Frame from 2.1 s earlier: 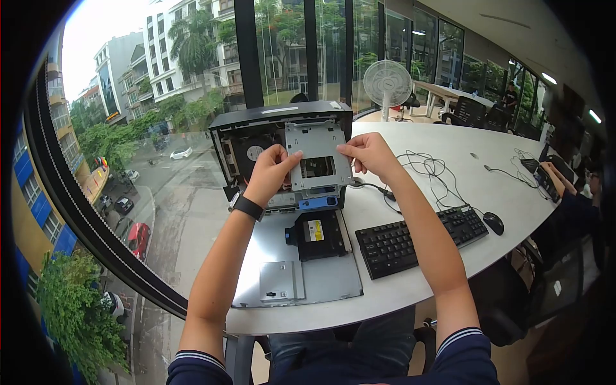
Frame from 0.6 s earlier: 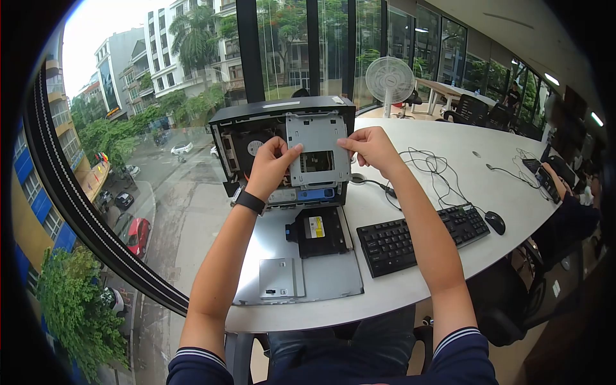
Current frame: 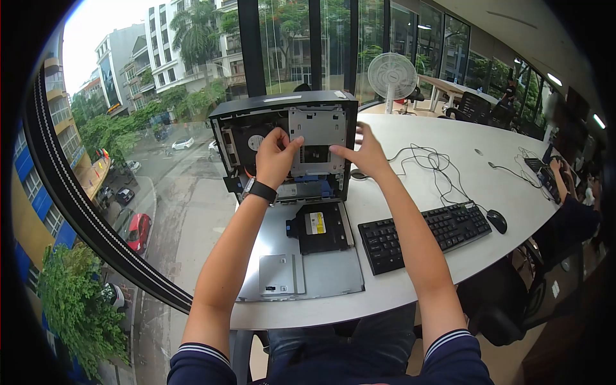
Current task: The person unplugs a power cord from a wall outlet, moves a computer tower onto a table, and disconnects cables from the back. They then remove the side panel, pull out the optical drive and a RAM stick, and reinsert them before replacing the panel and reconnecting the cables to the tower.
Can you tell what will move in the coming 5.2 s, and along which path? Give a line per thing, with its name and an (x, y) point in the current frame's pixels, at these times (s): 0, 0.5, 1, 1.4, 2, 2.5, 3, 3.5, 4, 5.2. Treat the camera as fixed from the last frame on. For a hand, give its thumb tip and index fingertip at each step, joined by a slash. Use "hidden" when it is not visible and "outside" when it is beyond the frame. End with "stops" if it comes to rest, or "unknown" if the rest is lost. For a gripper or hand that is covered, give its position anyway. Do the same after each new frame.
black computer tower: (284, 149) (284, 149) (285, 146) (285, 146) (285, 146) (290, 145) (303, 146) (306, 139) (301, 140) (287, 148)
black optical drive with yellow label: (320, 227) (320, 227) (320, 227) (320, 227) (320, 227) (320, 227) (329, 226) (316, 145) (321, 145) (317, 137)
left hand: (302, 140)/(287, 149) (299, 140)/(288, 151) (298, 139)/(288, 150) (299, 137)/(288, 147) (302, 135)/(289, 145) (326, 192)/(311, 176) (330, 257)/(338, 201) (319, 171)/(343, 130) (322, 169)/(340, 126) (237, 140)/(217, 115)
right hand: (332, 147)/(357, 125) (331, 150)/(363, 132) (333, 147)/(352, 132) (333, 144)/(347, 135) (332, 142)/(345, 139) (336, 148)/(348, 142) (345, 160)/(347, 156) (361, 149)/(351, 146) (346, 154)/(349, 145) (359, 141)/(364, 139)

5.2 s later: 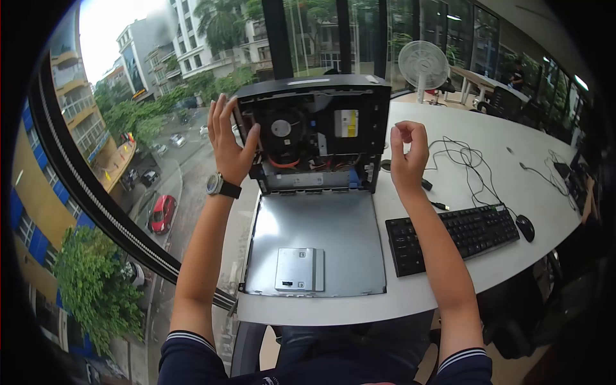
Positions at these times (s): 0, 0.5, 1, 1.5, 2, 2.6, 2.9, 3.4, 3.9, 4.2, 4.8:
black computer tower: (313, 135) (316, 131) (302, 141) (293, 151) (293, 150) (307, 136) (311, 135) (311, 135) (311, 135) (311, 135) (312, 123)
computer side panel: (316, 243) (316, 243) (316, 243) (316, 243) (316, 243) (316, 243) (319, 242) (316, 239) (317, 233) (304, 198) (311, 148)
orange SATA cable: (284, 165) (273, 165) (271, 158) (274, 156) (275, 155) (273, 159) (273, 159) (273, 159) (273, 159) (273, 159) hidden
left hand: (258, 125)/(236, 98) (254, 136)/(259, 127) (247, 138)/(263, 131) (238, 150)/(259, 137) (240, 149)/(259, 136) (252, 138)/(260, 130) (247, 167)/(231, 137) (260, 303)/(266, 268) (253, 289)/(248, 263) (230, 209)/(211, 161) (238, 89)/(245, 65)
right hand: (392, 130)/(398, 129) (289, 167)/(286, 159) (279, 155)/(277, 153) (280, 153)/(276, 148) (281, 154)/(274, 149) (313, 245)/(307, 215) (367, 298)/(366, 271) (372, 299)/(379, 294) (375, 289)/(379, 277) (390, 203)/(406, 166) (364, 106)/(374, 65)

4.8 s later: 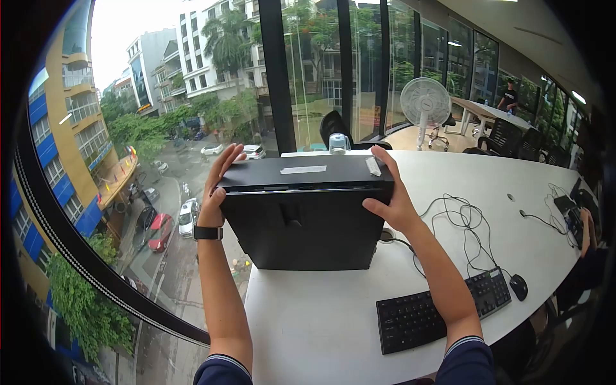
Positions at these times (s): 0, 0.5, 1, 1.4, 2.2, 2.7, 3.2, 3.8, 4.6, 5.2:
black computer tower: (307, 207) (305, 205) (306, 206) (306, 206) (306, 204) (311, 223) (311, 241) (308, 260) (302, 258) (318, 252)
left hand: (224, 190)/(233, 142) (230, 200)/(237, 171) (232, 197)/(237, 173) (229, 196)/(235, 170) (224, 193)/(237, 175) (225, 186)/(244, 181) (261, 174)/(278, 165) (306, 163)/(321, 160) (302, 183)/(314, 186) (345, 360)/(247, 343)
right hand: (362, 206)/(378, 149) (363, 197)/(374, 155) (364, 192)/(374, 156) (364, 193)/(373, 156) (378, 193)/(372, 169) (343, 278)/(376, 222) (279, 352)/(308, 313) (291, 360)/(280, 360) (345, 239)/(315, 192) (329, 196)/(314, 201)

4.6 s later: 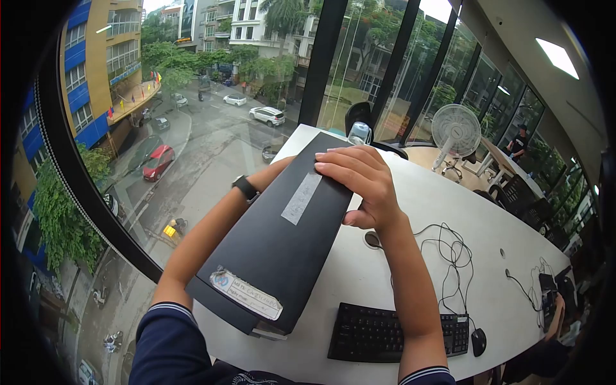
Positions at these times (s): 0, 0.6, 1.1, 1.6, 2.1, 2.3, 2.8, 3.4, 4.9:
black computer tower: (284, 231) (296, 233) (301, 222) (323, 212) (295, 206) (291, 203) (291, 194) stops
black power cord: (399, 273) (399, 273) (399, 273) (399, 273) (399, 273) (399, 273) (399, 273) (399, 273) (375, 280)
left hand: (311, 156)/(322, 163) (289, 351)/(197, 300) (255, 297)/(193, 226) (245, 206)/(258, 181) (207, 202)/(212, 184) (196, 192)/(207, 179) (194, 192)/(210, 179) (187, 199)/(207, 184) (192, 198)/(209, 183)
right hand: (338, 227)/(324, 167) (333, 180)/(316, 179) (364, 186)/(344, 182) (400, 214)/(384, 207) (406, 227)/(395, 230) (413, 253)/(410, 247) (412, 268)/(401, 264) (407, 271)/(403, 259) (387, 276)/(386, 291)

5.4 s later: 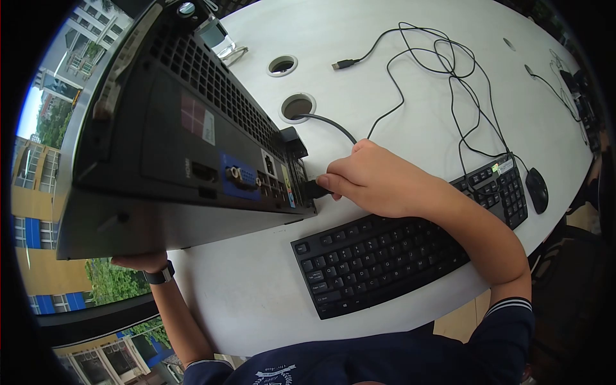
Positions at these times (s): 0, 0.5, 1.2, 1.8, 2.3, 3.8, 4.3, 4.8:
black computer tower: (178, 149) (179, 145) (188, 140) (183, 144) (178, 153) (186, 147) (181, 149) (179, 149)
black USB cable: (396, 192) (396, 192) (396, 192) (381, 145) (320, 174) (294, 193) stops
black USB cable: (344, 64) (344, 64) (344, 64) (344, 64) (344, 64) (342, 68) (312, 167) (312, 174)
left hand: (107, 259)/(113, 220) (108, 260)/(113, 221) (112, 250)/(120, 212) (116, 251)/(120, 209) (111, 257)/(117, 212) (119, 255)/(125, 214) (114, 257)/(121, 215) (113, 259)/(118, 216)
right hand: (323, 179)/(345, 195) (332, 199)/(338, 183) (371, 157)/(356, 151) (406, 128)/(413, 126) (358, 172)/(372, 165) (361, 68)/(362, 65) (363, 150)/(371, 148) (369, 168)/(365, 156)

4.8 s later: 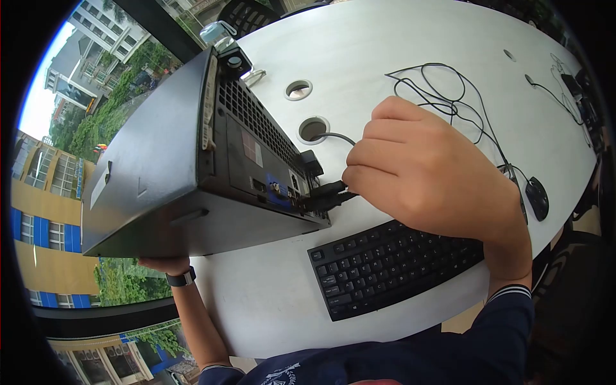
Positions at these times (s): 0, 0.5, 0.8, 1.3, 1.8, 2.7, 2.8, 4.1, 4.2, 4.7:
black USB cable: (328, 190) (326, 194) (328, 186) (332, 177) (329, 191) (335, 183) (333, 177) (330, 190) stops
right hand: (373, 184)/(370, 176) (365, 188)/(370, 179) (361, 183)/(362, 172) (360, 160)/(363, 153) (350, 179)/(360, 187) (358, 172)/(363, 174) (363, 167)/(368, 159) (357, 185)/(360, 180) (356, 184)/(357, 179) (355, 188)/(350, 181)

